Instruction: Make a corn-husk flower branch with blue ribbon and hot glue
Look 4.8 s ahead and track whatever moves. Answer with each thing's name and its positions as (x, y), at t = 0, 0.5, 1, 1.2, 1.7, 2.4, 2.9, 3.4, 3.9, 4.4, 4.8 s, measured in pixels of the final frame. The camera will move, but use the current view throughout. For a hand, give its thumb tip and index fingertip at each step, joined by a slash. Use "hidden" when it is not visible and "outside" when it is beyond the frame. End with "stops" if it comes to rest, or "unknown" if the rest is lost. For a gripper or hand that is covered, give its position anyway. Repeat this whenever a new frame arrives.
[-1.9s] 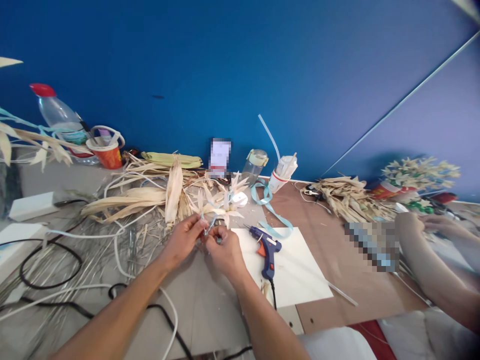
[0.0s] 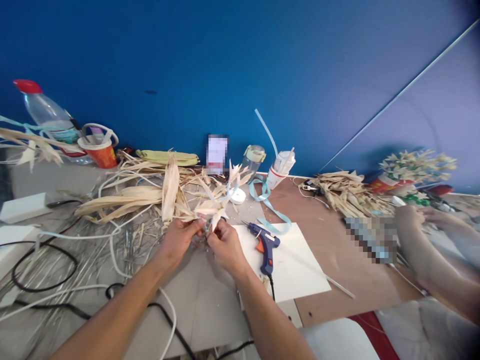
corn-husk flower branch wrapped in blue ribbon: (215, 210) (212, 212) (212, 213) (210, 214) (203, 214) (202, 210) (197, 209) (193, 207) (194, 206) (195, 208) (198, 208)
left hand: (206, 220)/(204, 226) (202, 219)/(201, 229) (208, 226)/(212, 225) (205, 227)/(209, 229) (199, 235)/(208, 237) (208, 228)/(213, 227) (201, 223)/(201, 231) (200, 220)/(199, 225) (205, 221)/(199, 229) stops
right hand: (209, 234)/(211, 236) (208, 236)/(212, 239) (204, 232)/(212, 238) (202, 235)/(211, 240) (199, 243)/(204, 245) (200, 233)/(208, 241) (206, 236)/(210, 239) (214, 221)/(216, 235) (206, 230)/(207, 244) (202, 239)/(196, 241) (202, 241)/(198, 245)

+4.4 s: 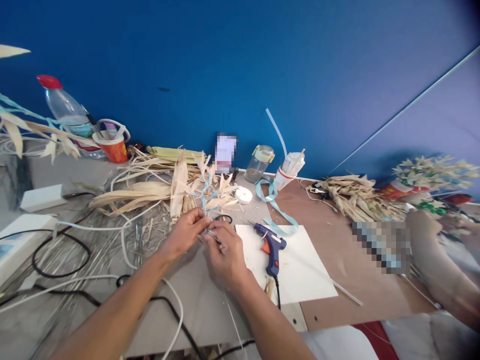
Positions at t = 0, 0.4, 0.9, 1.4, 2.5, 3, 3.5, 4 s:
left hand: (213, 217)/(208, 224) (214, 218)/(207, 223) (213, 217)/(212, 221) (208, 220)/(211, 221) (209, 214)/(212, 216) (204, 210)/(204, 213) (211, 213)/(207, 213) (209, 215)/(207, 212)
right hand: (210, 236)/(204, 238) (210, 238)/(206, 242) (212, 236)/(211, 237) (212, 234)/(215, 240) (214, 231)/(217, 238) (213, 233)/(213, 239) (214, 233)/(213, 239) (217, 231)/(217, 237)

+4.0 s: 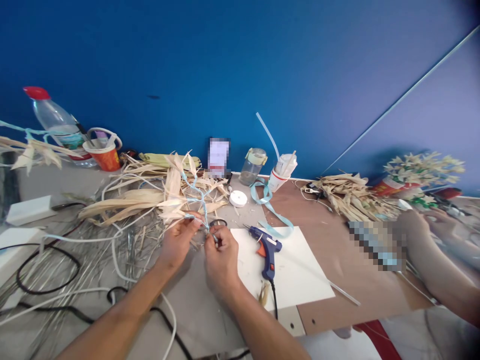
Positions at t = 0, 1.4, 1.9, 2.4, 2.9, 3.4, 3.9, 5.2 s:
corn-husk flower branch wrapped in blue ribbon: (203, 208) (202, 210) (196, 210) (189, 207) (192, 210) (178, 210) (181, 208) (176, 208)
right hand: (211, 237)/(210, 243) (207, 236)/(210, 243) (205, 235)/(214, 243) (204, 238)/(207, 246) (204, 236)/(204, 240) (205, 239)/(197, 239) (202, 238)/(202, 241) (206, 240)/(203, 243)

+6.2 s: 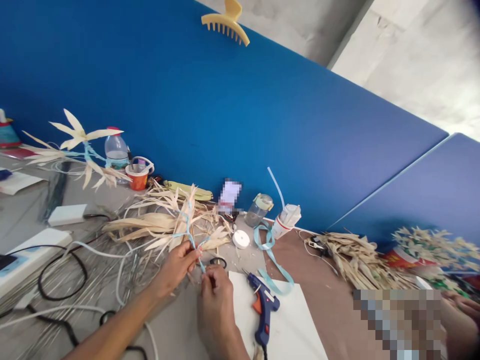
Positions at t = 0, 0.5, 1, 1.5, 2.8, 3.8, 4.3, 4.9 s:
corn-husk flower branch wrapped in blue ribbon: (191, 238) (197, 239) (199, 239) (203, 237) (205, 237) (210, 239) (206, 238) (209, 239)
left hand: (204, 250)/(201, 255) (202, 250)/(205, 255) (205, 254)/(206, 254) (206, 253)/(208, 249) (207, 252)/(211, 253) (212, 260)/(215, 261) (207, 255)/(212, 257) (210, 256)/(209, 266)

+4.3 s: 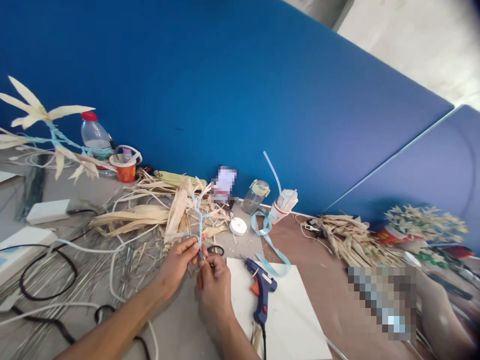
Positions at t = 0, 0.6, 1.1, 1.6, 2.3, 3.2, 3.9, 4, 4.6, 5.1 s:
corn-husk flower branch wrapped in blue ribbon: (200, 228) (204, 229) (198, 230) (196, 231) (192, 230) (189, 230) (192, 234) (192, 233) (190, 230) (189, 228)
left hand: (203, 244)/(208, 247) (205, 246)/(205, 255) (197, 239)/(203, 233) (195, 238)/(199, 232) (194, 239)/(196, 236) (194, 239)/(192, 240) (199, 241)/(199, 242) (199, 242)/(198, 243) (199, 241)/(195, 242) (199, 240)/(194, 242)
right hand: (202, 258)/(202, 268) (200, 262)/(199, 269) (200, 259)/(203, 269) (197, 263)/(202, 273) (194, 265)/(198, 274) (194, 269)/(194, 276) (203, 271)/(202, 277) (202, 271)/(202, 278) (260, 281)/(259, 290) (264, 288)/(271, 302)

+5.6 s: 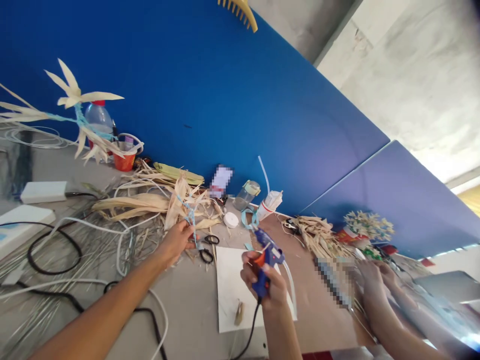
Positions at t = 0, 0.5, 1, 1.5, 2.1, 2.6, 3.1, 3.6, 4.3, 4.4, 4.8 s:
dark blue hot glue gun: (266, 259) (227, 264) (222, 264) (221, 266) (222, 264) (228, 261) (258, 271) (247, 273) stops
right hand: (261, 264)/(251, 258) (216, 273)/(214, 271) (213, 274)/(212, 274) (213, 275)/(216, 279) (214, 273)/(217, 277) (219, 271)/(218, 269) (257, 262)/(252, 277) (247, 257)/(243, 262) (203, 245)/(202, 246) (204, 244)/(202, 245) (199, 249)/(197, 253)

